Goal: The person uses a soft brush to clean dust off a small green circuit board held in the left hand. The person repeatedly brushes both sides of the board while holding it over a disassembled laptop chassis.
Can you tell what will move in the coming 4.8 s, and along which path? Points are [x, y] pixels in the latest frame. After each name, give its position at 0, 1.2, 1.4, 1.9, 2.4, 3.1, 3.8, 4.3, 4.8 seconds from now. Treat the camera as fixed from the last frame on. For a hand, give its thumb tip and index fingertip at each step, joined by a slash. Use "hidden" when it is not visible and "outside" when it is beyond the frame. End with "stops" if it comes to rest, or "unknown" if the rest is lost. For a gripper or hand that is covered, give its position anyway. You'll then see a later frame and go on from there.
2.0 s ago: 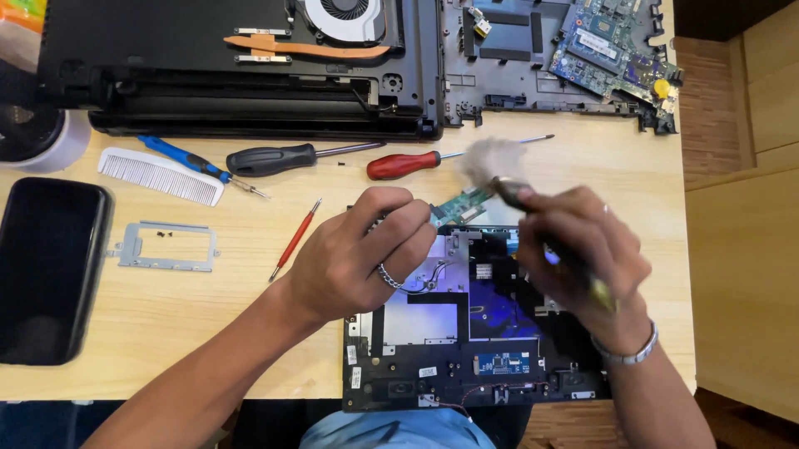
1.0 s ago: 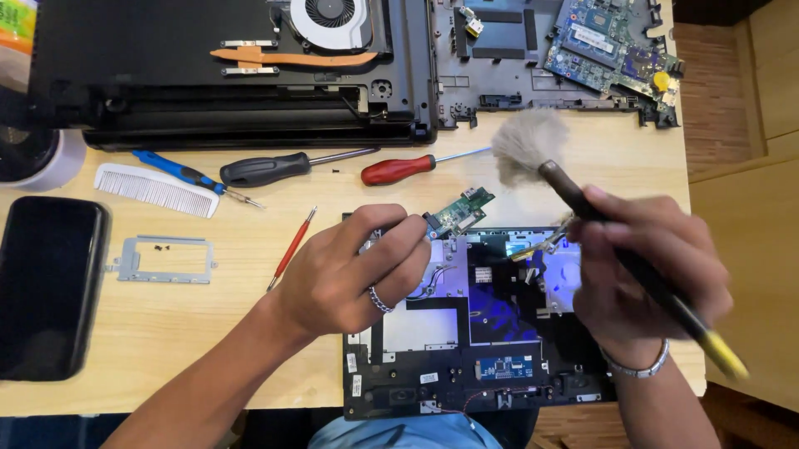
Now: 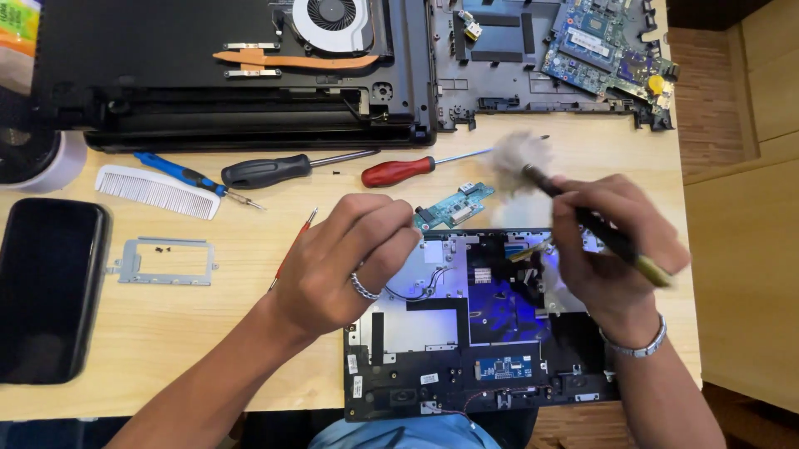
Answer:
soft-bristled brush with black and yellow handle: [572, 205] [479, 277] [560, 194] [524, 242] [490, 245] [505, 259] [571, 208] [553, 216] [516, 248]
small green circuit board: [452, 207] [447, 173] [448, 181] [436, 185] [445, 190] [439, 181] [433, 172] stops
left hand: [407, 234]/[412, 230] [401, 204]/[394, 193] [406, 203]/[400, 198] [404, 200]/[398, 195] [409, 206]/[400, 202] [391, 197]/[389, 192] [385, 193]/[380, 186] [389, 193]/[384, 189] [395, 193]/[389, 190]
right hand: [560, 201]/[565, 202] [483, 308]/[490, 313] [548, 218]/[555, 222] [519, 283]/[529, 281] [499, 287]/[495, 279] [518, 304]/[496, 285] [566, 226]/[552, 241] [546, 246]/[535, 260] [519, 291]/[505, 280]

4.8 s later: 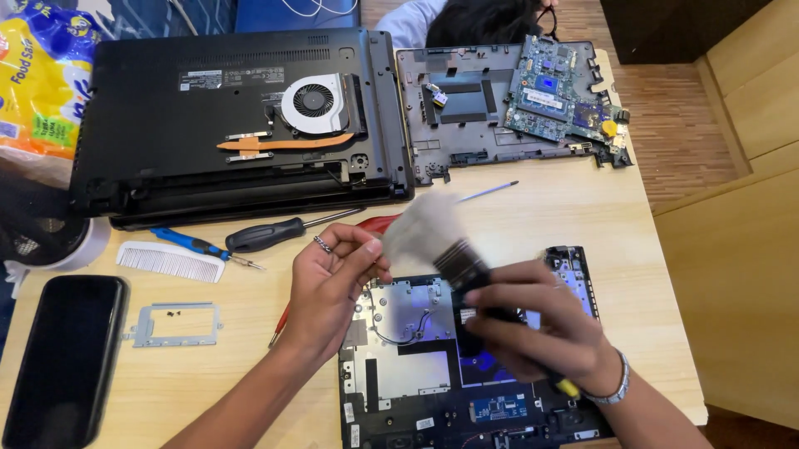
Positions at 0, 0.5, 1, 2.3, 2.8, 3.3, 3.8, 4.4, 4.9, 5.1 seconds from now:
soft-bristled brush with black and yellow handle: [479, 289] [451, 279] [482, 248] [455, 287] [472, 253] [474, 246] [507, 215] [487, 256] [542, 252] [503, 306]
small green circuit board: [407, 225] [407, 224] [398, 218] [420, 236] [395, 228] [388, 215] [386, 212] [394, 219] [394, 219] [419, 231]
left hand: [376, 246]/[371, 244] [376, 252]/[369, 244] [366, 246]/[364, 240] [375, 250]/[366, 248] [364, 241]/[360, 242] [353, 236]/[348, 238] [350, 236]/[345, 238] [364, 248]/[350, 250] [366, 247]/[355, 250] [381, 263]/[373, 259]
right hand: [485, 328]/[473, 319] [450, 324]/[447, 310] [478, 267]/[471, 283] [476, 318]/[479, 324] [477, 278]/[482, 289] [479, 267]/[478, 277] [505, 239]/[502, 252] [497, 291]/[482, 285] [549, 269]/[553, 256] [530, 323]/[516, 314]

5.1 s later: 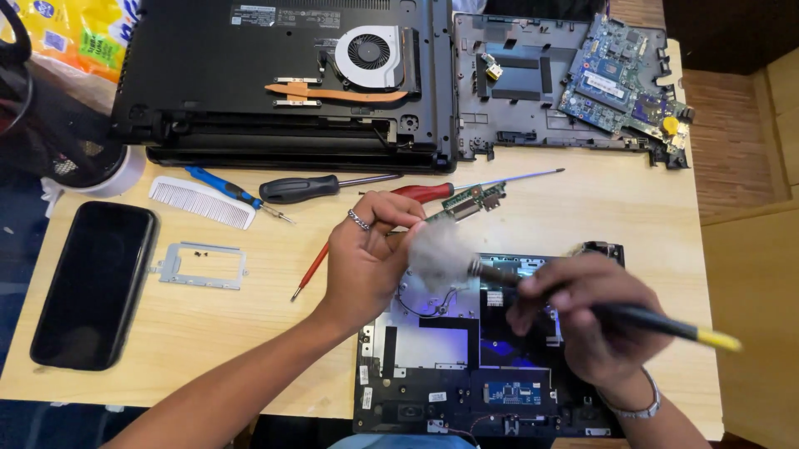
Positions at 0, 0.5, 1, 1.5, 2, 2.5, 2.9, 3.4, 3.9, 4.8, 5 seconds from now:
soft-bristled brush with black and yellow handle: [549, 292] [555, 248] [556, 263] [575, 288] [574, 324] [581, 284] [572, 261] [532, 273] [572, 222] [586, 247] [539, 243]
small green circuit board: [464, 205] [456, 204] [457, 211] [461, 216] [464, 217] [458, 211] [454, 212] [454, 222] [456, 209] stops
right hand: [579, 314]/[561, 303] [558, 241]/[549, 236] [534, 270]/[527, 256] [567, 292]/[564, 277] [554, 334]/[560, 306] [562, 287]/[581, 281] [556, 274]/[572, 281] [521, 285]/[526, 291] [558, 241]/[571, 227] [575, 274]/[594, 263] [528, 272]/[541, 249]

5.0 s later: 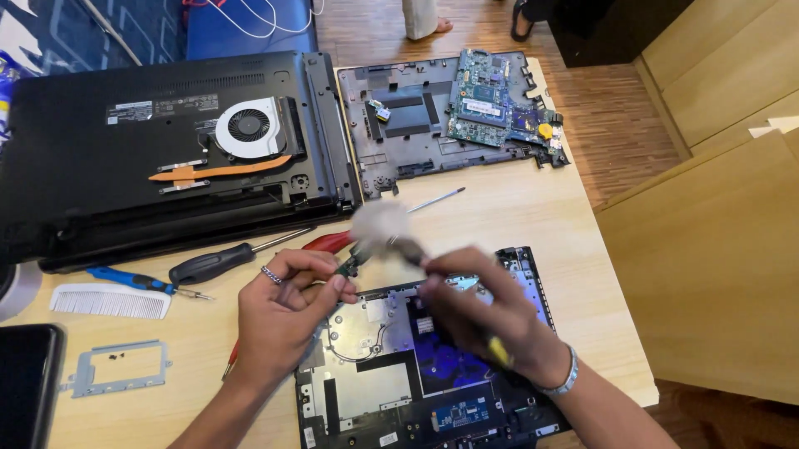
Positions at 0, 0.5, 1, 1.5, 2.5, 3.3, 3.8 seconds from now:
soft-bristled brush with black and yellow handle: [428, 269] [474, 230] [447, 273] [431, 283] [411, 294] [435, 272] [444, 239]
small green circuit board: [362, 256] [369, 256] [355, 250] [352, 252] [357, 237] [346, 240] [340, 235]
left hand: [340, 287]/[331, 271] [336, 286]/[324, 282] [330, 278]/[318, 281] [332, 277]/[322, 278] [333, 282]/[319, 288] [328, 274]/[314, 282] [314, 264]/[308, 267]
right hand: [429, 297]/[426, 276] [476, 247]/[486, 241] [454, 300]/[456, 288] [434, 304]/[433, 294] [412, 327]/[409, 311] [432, 294]/[435, 282] [442, 233]/[464, 202]

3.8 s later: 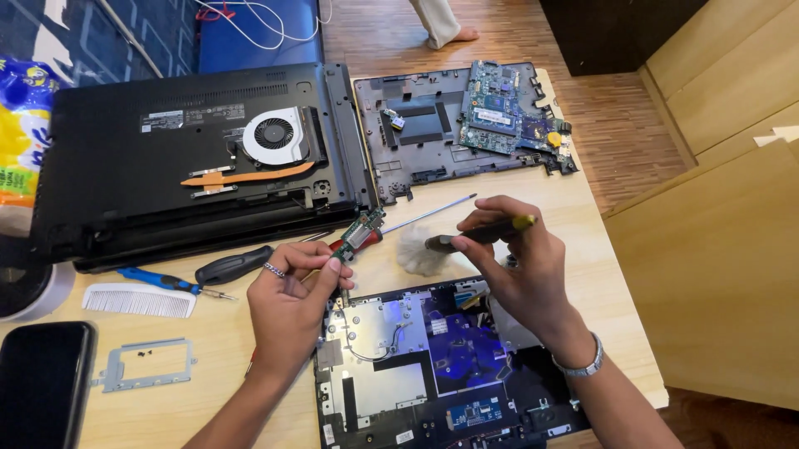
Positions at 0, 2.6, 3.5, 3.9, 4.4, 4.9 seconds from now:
soft-bristled brush with black and yellow handle: [462, 239] [357, 268] [490, 267] [470, 285] [445, 289] [497, 235]
small green circuit board: [357, 236] [358, 248] [360, 236] [369, 255] [372, 263] [380, 252]
left hand: [333, 264]/[326, 267] [314, 272]/[305, 273] [335, 268]/[323, 262] [351, 287]/[342, 283] [359, 292]/[344, 292] [352, 284]/[344, 285]

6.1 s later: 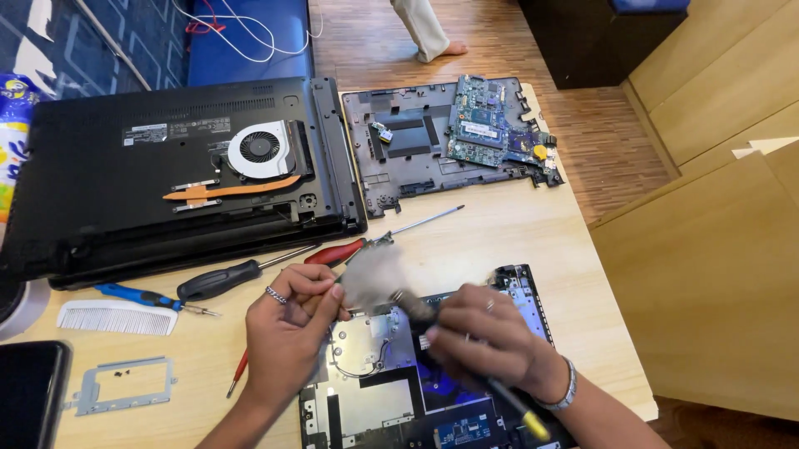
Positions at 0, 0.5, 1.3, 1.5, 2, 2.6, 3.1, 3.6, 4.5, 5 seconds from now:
soft-bristled brush with black and yellow handle: [437, 331] [426, 287] [434, 264] [433, 323] [490, 252] [481, 250] [476, 251] [481, 253] stops
small green circuit board: [362, 261] [358, 269] [362, 262] [359, 273] [383, 284] [393, 307] [387, 290] [389, 292] [393, 295] [394, 288]
left hand: [342, 297]/[332, 300] [343, 296]/[336, 297] [342, 296]/[323, 297] [340, 296]/[324, 298] [350, 306]/[338, 301] [369, 330]/[368, 332] [373, 325]/[363, 297] [371, 314]/[363, 295] [370, 319]/[366, 294] [366, 306]/[364, 300]
right hand: [435, 329]/[433, 319] [430, 302]/[426, 293] [438, 282]/[437, 276] [440, 318]/[437, 314] [478, 253]/[478, 247] [473, 252]/[471, 245] [470, 250]/[471, 244] [467, 254]/[466, 246] [465, 260]/[461, 251] [462, 262]/[459, 253]

